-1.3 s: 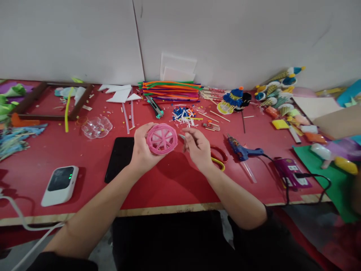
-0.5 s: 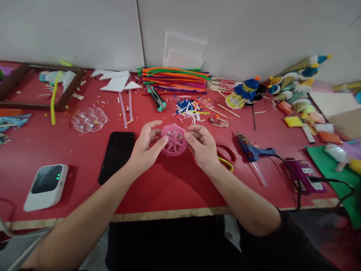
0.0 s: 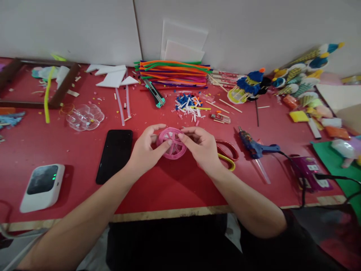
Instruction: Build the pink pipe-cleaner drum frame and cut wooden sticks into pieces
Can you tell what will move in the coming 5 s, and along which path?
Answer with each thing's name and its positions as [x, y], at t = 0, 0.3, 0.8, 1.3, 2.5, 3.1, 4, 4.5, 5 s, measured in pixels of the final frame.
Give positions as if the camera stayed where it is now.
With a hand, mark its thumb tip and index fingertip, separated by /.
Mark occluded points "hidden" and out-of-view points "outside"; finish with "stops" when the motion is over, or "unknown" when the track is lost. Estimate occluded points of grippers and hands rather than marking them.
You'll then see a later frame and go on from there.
pink pipe-cleaner drum frame: [172, 143] [174, 145] [174, 144] [175, 145] [179, 149] [180, 151] [180, 152] [178, 151] [181, 149]
left hand: [172, 141]/[166, 128] [176, 144]/[169, 130] [173, 141]/[169, 129] [172, 142]/[171, 134] [174, 141]/[171, 143] [177, 144]/[172, 151] [177, 145]/[174, 150] [175, 142]/[173, 149] [174, 145]/[172, 153]
right hand: [179, 136]/[180, 134] [184, 138]/[181, 137] [185, 132]/[188, 142] [185, 133]/[187, 145] [180, 146]/[177, 145] [182, 147]/[179, 152] [182, 147]/[180, 152] [180, 148]/[177, 151] [180, 145]/[178, 136]

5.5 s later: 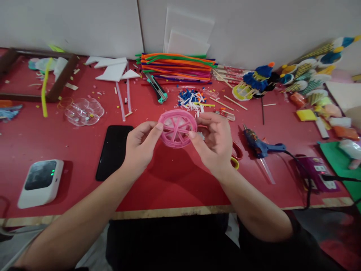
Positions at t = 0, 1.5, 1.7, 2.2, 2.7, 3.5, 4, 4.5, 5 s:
pink pipe-cleaner drum frame: [177, 129] [177, 127] [178, 126] [181, 128] [174, 128] [177, 126] [174, 127] [174, 131] [178, 120]
left hand: [161, 125]/[163, 131] [174, 135]/[175, 131] [177, 135]/[176, 133] [179, 138]/[178, 137] [176, 135]/[173, 130] [169, 128]/[153, 122] [173, 134]/[157, 120] [176, 141]/[166, 128] [174, 136]/[170, 133]
right hand: [191, 135]/[199, 119] [190, 132]/[193, 130] [194, 133]/[197, 128] [187, 138]/[191, 135] [187, 132]/[190, 124] [190, 130]/[193, 122] [188, 132]/[189, 123] [189, 132]/[190, 124] [184, 134]/[189, 134]

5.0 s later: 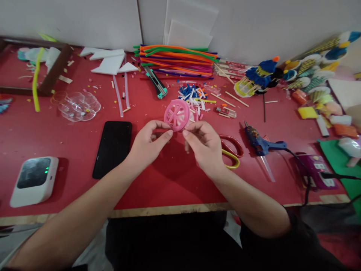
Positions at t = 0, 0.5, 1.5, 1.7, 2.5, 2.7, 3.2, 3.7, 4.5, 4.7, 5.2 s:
pink pipe-cleaner drum frame: [179, 116] [178, 114] [183, 138] [184, 137] [181, 139] [180, 135] [175, 126] [173, 124] [185, 131] [190, 129] [185, 147]
left hand: [174, 133]/[170, 130] [172, 133]/[170, 124] [178, 133]/[174, 129] [179, 134]/[176, 129] [179, 137]/[175, 125] [173, 129]/[168, 120] [163, 122]/[160, 117] [174, 131]/[167, 118] [175, 126]/[180, 131] [165, 118]/[172, 129] [179, 141]/[178, 137]
right hand: [185, 130]/[189, 131] [184, 135]/[187, 132] [184, 138]/[182, 135] [183, 138]/[181, 136] [183, 139]/[179, 142] [183, 137]/[181, 130] [186, 127]/[185, 127] [184, 132]/[185, 125] [200, 121]/[195, 120] [209, 119]/[201, 118] [188, 134]/[184, 123]

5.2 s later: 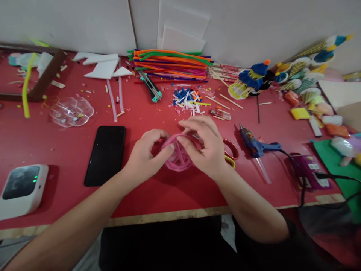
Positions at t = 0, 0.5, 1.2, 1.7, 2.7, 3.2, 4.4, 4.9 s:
pink pipe-cleaner drum frame: [179, 152] [178, 148] [177, 149] [174, 130] [167, 134] [165, 135] hidden [165, 135]
left hand: [173, 145]/[172, 142] [171, 141]/[173, 148] [171, 146]/[172, 153] [161, 135]/[163, 136] [169, 145]/[169, 139] [167, 147]/[168, 141] unknown
right hand: [182, 138]/[177, 128] [178, 145]/[173, 144] [177, 145]/[175, 149] [181, 140]/[183, 127] [178, 144]/[173, 143] [176, 146]/[168, 145] [185, 134]/[182, 136] [179, 139]/[181, 143]

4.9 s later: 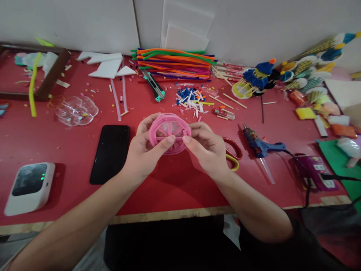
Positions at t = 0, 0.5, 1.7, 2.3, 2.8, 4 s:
pink pipe-cleaner drum frame: [170, 134] [181, 124] [172, 132] [182, 128] [181, 126] [182, 129]
right hand: [184, 138]/[185, 142] [194, 127]/[191, 137] [186, 138]/[186, 135] [177, 144]/[177, 140] [181, 141]/[178, 142] [182, 142]/[179, 143]

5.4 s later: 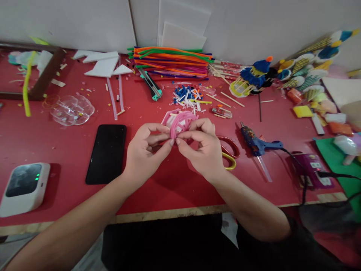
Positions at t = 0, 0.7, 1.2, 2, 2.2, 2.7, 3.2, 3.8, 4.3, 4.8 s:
pink pipe-cleaner drum frame: [179, 126] [181, 127] [179, 128] [178, 128] [177, 130] [175, 128] [178, 131] [174, 118] [174, 122] [169, 117]
left hand: [176, 141]/[168, 134] [174, 141]/[164, 134] [171, 140]/[161, 130] [173, 143]/[161, 134] [171, 141]/[156, 135] [172, 142]/[156, 138] [170, 143]/[154, 136] [166, 136]/[149, 134] [168, 139]/[152, 138] [161, 130]/[141, 130]
right hand: [179, 139]/[176, 140] [177, 143]/[178, 148] [175, 142]/[176, 148] [176, 143]/[179, 148] [174, 143]/[176, 147] [174, 142]/[176, 145] [174, 143]/[176, 149] [172, 141]/[177, 143] [174, 143]/[175, 150] [174, 138]/[172, 136]

